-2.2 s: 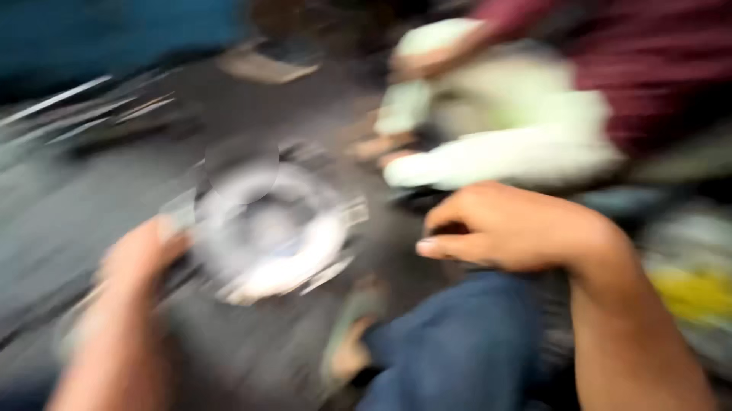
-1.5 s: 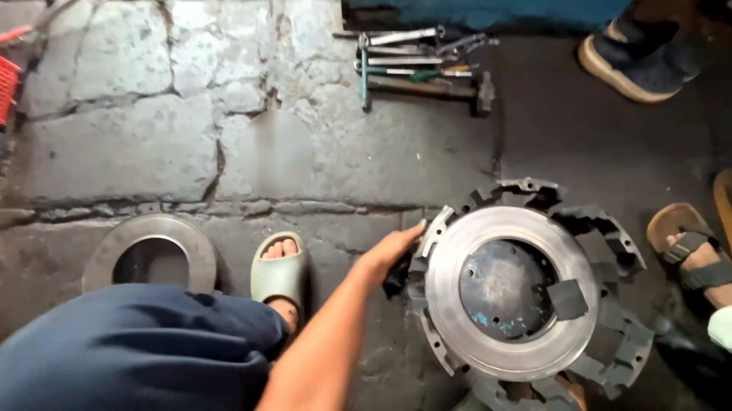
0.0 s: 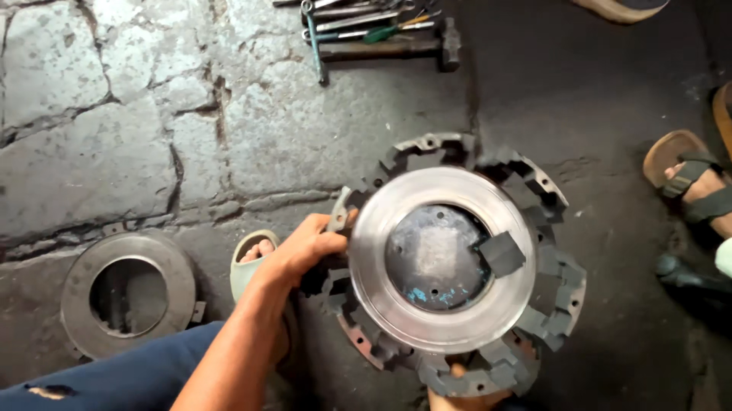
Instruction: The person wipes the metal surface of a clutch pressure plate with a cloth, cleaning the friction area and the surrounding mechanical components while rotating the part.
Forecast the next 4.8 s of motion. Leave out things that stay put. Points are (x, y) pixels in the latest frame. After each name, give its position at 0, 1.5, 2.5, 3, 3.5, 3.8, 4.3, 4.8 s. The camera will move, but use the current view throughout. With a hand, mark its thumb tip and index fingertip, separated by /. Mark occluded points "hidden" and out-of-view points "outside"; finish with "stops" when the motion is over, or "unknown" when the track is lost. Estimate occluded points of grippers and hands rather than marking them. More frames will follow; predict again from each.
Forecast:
clutch pressure plate assembly: (446, 263) (337, 340) stops
dark sandpaper square: (501, 253) (501, 253) (501, 253) (501, 253) (501, 253) (392, 299) (395, 239) (396, 215)
crumpled black cloth: (317, 275) hidden hidden hidden outside (289, 302) (207, 254) (242, 328)
left hand: (345, 242)/(349, 244) (206, 292)/(149, 285) (217, 316)/(152, 316) (305, 309)/(262, 304) outside (306, 332)/(292, 276) (226, 255)/(208, 242) (248, 263)/(222, 284)
right hand: (390, 306)/(402, 312) outside outside outside/(364, 395) outside/(371, 369) (383, 392)/(380, 320) (380, 294)/(396, 237) (388, 286)/(397, 224)

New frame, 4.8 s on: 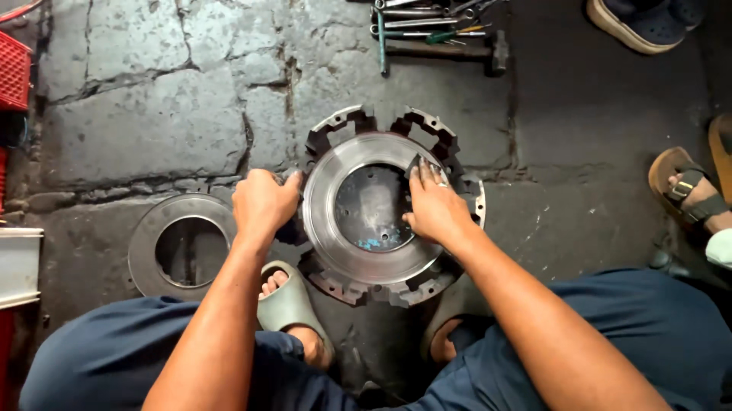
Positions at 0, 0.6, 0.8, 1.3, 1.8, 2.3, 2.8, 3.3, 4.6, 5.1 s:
dark sandpaper square: (416, 168) (422, 174) (421, 172) (415, 162) (403, 157) (399, 133) (397, 174) (418, 143) (332, 153) (342, 150)
crumpled black cloth: (288, 228) (285, 205) (286, 205) (286, 165) (281, 164) (279, 146) (291, 186) hidden hidden hidden
left hand: (300, 174)/(276, 193) (303, 151)/(276, 163) (302, 156)/(274, 160) (298, 162)/(279, 164) (290, 157)/(276, 157) (289, 139)/(275, 140) (297, 179)/(289, 181) (295, 134)/(294, 149) (293, 124)/(290, 142) (282, 155)/(283, 169)
right hand: (406, 219)/(418, 167) (407, 223)/(422, 171) (408, 223)/(422, 171) (395, 215)/(416, 161) (376, 209)/(407, 152) (362, 174)/(400, 126) (366, 215)/(394, 168) (373, 192)/(407, 140) (321, 184)/(325, 158) (258, 181)/(264, 189)

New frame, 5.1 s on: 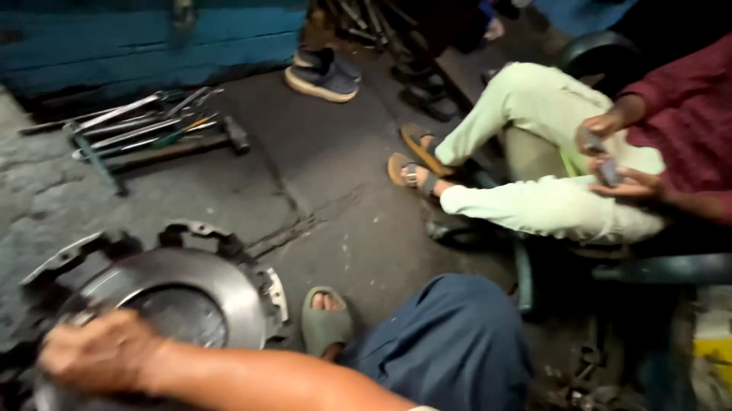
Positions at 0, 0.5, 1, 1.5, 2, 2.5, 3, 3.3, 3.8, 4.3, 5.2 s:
dark sandpaper square: (168, 271) (178, 265) (171, 262) (173, 270) (178, 267) (172, 278) (190, 256) (167, 286) (169, 271) (167, 296) (195, 261)
left hand: (94, 307)/(102, 322) (70, 294)/(87, 315) (63, 287)/(73, 304) (77, 288)/(78, 305) (80, 287)/(79, 304) (78, 288)/(79, 305) (76, 289)/(79, 306) (75, 291)/(80, 309) (73, 291)/(87, 309) stops
right hand: (63, 356)/(77, 361) (172, 294)/(177, 278) (151, 300)/(162, 256) (158, 319)/(160, 272) (160, 313)/(173, 273) (162, 333)/(161, 279) (171, 306)/(176, 251) (161, 340)/(161, 288) (156, 333)/(159, 273) (153, 362)/(149, 295) (216, 299)/(180, 276)

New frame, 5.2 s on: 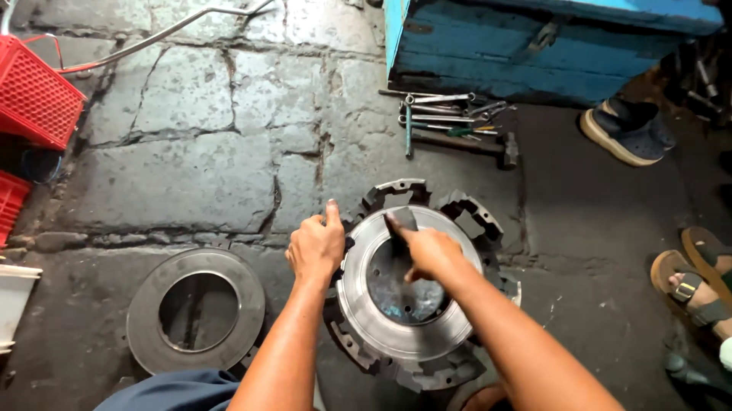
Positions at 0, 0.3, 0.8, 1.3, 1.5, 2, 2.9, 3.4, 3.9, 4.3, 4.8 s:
dark sandpaper square: (401, 221) (393, 228) (373, 253) (402, 214) (378, 237) (362, 256) (395, 223) (398, 219) (399, 225) stops
crumpled black cloth: hidden hidden hidden hidden hidden hidden hidden hidden (325, 233) (322, 222) (315, 219)
left hand: (332, 202)/(322, 218) (333, 201)/(318, 215) (338, 202)/(324, 216) (338, 203)/(324, 215) (336, 204)/(327, 223) (324, 211)/(327, 222) (354, 211)/(329, 227) (354, 205)/(330, 220) (352, 204)/(323, 200) (347, 210)/(328, 208) (334, 197)/(319, 200)
right hand: (404, 261)/(384, 228) (406, 265)/(380, 235) (401, 276)/(377, 251) (397, 243)/(396, 219) (385, 264)/(370, 239) (374, 273)/(355, 255) (394, 253)/(391, 227) (398, 248)/(391, 212) (401, 257)/(400, 245) (400, 261)/(397, 250) (398, 255)/(399, 248)

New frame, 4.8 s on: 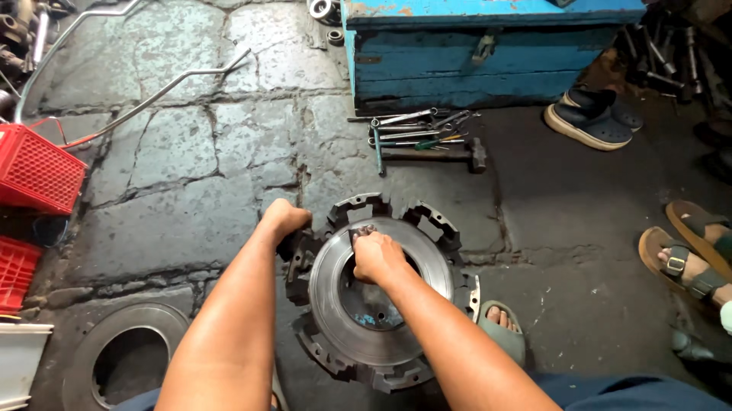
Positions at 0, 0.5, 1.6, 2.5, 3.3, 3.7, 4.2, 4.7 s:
dark sandpaper square: (360, 236) (359, 236) (360, 234) (363, 235) (400, 226) (352, 239) (348, 251) (335, 275)
crumpled black cloth: (292, 241) (291, 218) (291, 218) hidden hidden hidden hidden hidden
left hand: (306, 218)/(294, 223) (276, 184)/(302, 197) (280, 188)/(295, 197) (291, 213)/(287, 226) (294, 214)/(300, 214) (300, 212)/(305, 210) stops
right hand: (362, 261)/(364, 254) (365, 264)/(365, 257) (363, 263)/(364, 255) (366, 263)/(350, 233) (401, 254)/(400, 235) (354, 282)/(352, 248) (364, 267)/(345, 243) (349, 296)/(325, 281)

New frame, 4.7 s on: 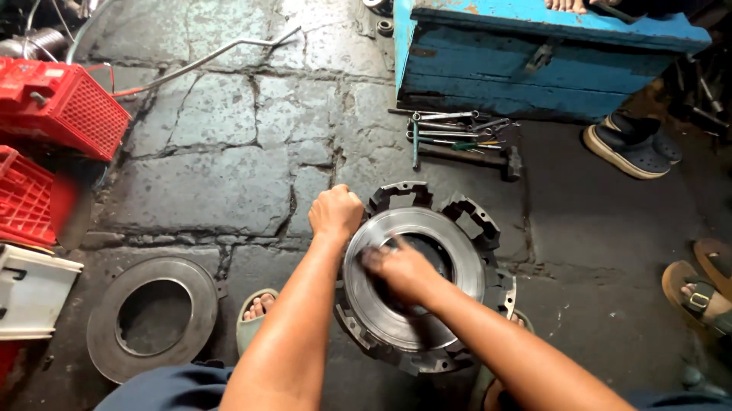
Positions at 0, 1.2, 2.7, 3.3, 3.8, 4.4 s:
dark sandpaper square: (372, 259) (368, 278) (365, 250) (367, 244) (369, 239) (392, 228)
right hand: (383, 281)/(361, 263) (381, 297)/(363, 291) (364, 273)/(356, 249) (375, 263)/(369, 254) (371, 280)/(375, 273) (395, 271)/(384, 225)

